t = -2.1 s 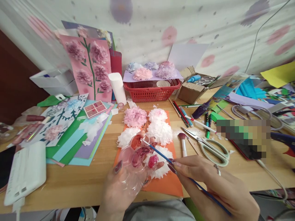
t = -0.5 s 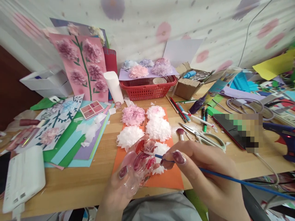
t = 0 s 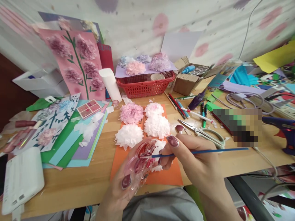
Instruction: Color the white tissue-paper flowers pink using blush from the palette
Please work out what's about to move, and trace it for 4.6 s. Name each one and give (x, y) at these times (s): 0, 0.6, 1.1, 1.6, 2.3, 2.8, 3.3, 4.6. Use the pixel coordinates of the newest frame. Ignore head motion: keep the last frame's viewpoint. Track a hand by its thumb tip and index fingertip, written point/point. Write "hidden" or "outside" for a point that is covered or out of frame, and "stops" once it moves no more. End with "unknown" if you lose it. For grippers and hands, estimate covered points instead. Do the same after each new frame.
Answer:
clear flower-shaped paint palette: (139, 166) (147, 167) (153, 167) (145, 170) (140, 167) (95, 167) stops
thin blue paintbrush: (194, 152) (194, 149) (197, 150) (196, 150) (202, 147) (200, 137) (149, 121) (130, 120)
left hand: (128, 170)/(147, 140) (127, 174)/(147, 155) (143, 172)/(159, 143) (116, 168)/(141, 161) (127, 167)/(137, 144) (64, 168)/(89, 149) (72, 166)/(88, 159) (67, 169)/(83, 159)
right hand: (168, 138)/(163, 161) (172, 130)/(170, 156) (175, 130)/(177, 164) (173, 132)/(182, 168) (173, 130)/(181, 162) (192, 122)/(181, 137) (136, 105)/(144, 130) (114, 116)/(129, 131)

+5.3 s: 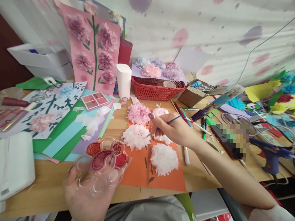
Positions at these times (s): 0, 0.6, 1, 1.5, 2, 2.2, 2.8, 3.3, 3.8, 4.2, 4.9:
clear flower-shaped paint palette: (101, 165) (102, 166) (102, 168) (104, 169) (101, 169) (101, 169) (103, 169) (104, 169) (104, 167) (104, 167) (107, 170)
thin blue paintbrush: (164, 125) (158, 127) (160, 125) (150, 129) (142, 129) (145, 128) (166, 131) (168, 151) (169, 157) (171, 161) (185, 175)
left hand: (73, 161)/(89, 151) (78, 164)/(93, 153) (80, 166)/(92, 155) (84, 163)/(96, 156) (83, 162)/(96, 157) (82, 164)/(94, 163) (82, 163)/(95, 151) (81, 163)/(94, 156) (80, 162)/(95, 150) (79, 163)/(94, 153) (78, 172)/(92, 172)
right hand: (148, 116)/(152, 136) (144, 118)/(152, 138) (141, 118)/(151, 137) (135, 121)/(143, 137) (127, 124)/(139, 139) (129, 120)/(141, 137) (153, 122)/(157, 141) (161, 152)/(155, 149) (163, 154)/(167, 166) (164, 155)/(166, 163) (177, 166)/(166, 174)

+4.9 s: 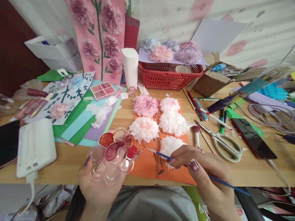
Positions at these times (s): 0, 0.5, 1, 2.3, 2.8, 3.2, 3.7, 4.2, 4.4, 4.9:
clear flower-shaped paint palette: (113, 157) (136, 181) (160, 186) (157, 178) (157, 174) (160, 172) (162, 174) (160, 173) (158, 171) (152, 167)
thin blue paintbrush: (195, 170) (215, 177) hidden hidden (252, 210) (256, 201) (264, 202) (262, 200) (247, 201) (239, 208)
left hand: (85, 156)/(99, 156) (97, 201)/(120, 182) (131, 211)/(149, 179) (130, 194)/(149, 166) (121, 168)/(158, 152) (127, 159)/(151, 161) (129, 159)/(155, 154) (129, 160)/(154, 155) (128, 155)/(149, 153) (127, 155)/(144, 143)
right hand: (186, 160)/(172, 167) (228, 160)/(202, 175) unknown

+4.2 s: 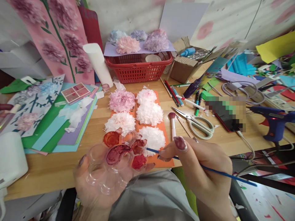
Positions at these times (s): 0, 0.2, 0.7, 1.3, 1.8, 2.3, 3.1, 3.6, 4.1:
clear flower-shaped paint palette: (116, 161) (115, 160) (118, 158) (111, 159) (112, 161) (113, 169) (117, 166) (122, 166) (118, 164)
thin blue paintbrush: (197, 165) (187, 169) (185, 177) (176, 182) (182, 179) (196, 169) (182, 158) (194, 179) (191, 186)
left hand: (83, 155)/(102, 146) (84, 150)/(99, 144) (91, 151)/(107, 136) (84, 154)/(100, 146) (80, 157)/(100, 145) (73, 170)/(107, 151) (76, 164)/(96, 149) (83, 164)/(108, 147) (82, 160)/(95, 162)
right hand: (171, 144)/(162, 161) (162, 164)/(156, 167) (161, 163)/(155, 163) (153, 166)/(146, 169) (155, 166)/(151, 170) (172, 147)/(166, 174) (187, 131)/(167, 158) (168, 168)/(170, 163) (178, 172)/(169, 181)

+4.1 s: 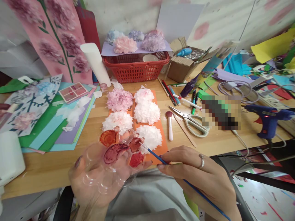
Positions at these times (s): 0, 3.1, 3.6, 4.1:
thin blue paintbrush: (184, 180) (186, 177) (190, 175) (184, 150)
right hand: (173, 167)/(163, 176) (164, 166)/(155, 169) (169, 161)/(164, 169) (178, 143)/(168, 150)

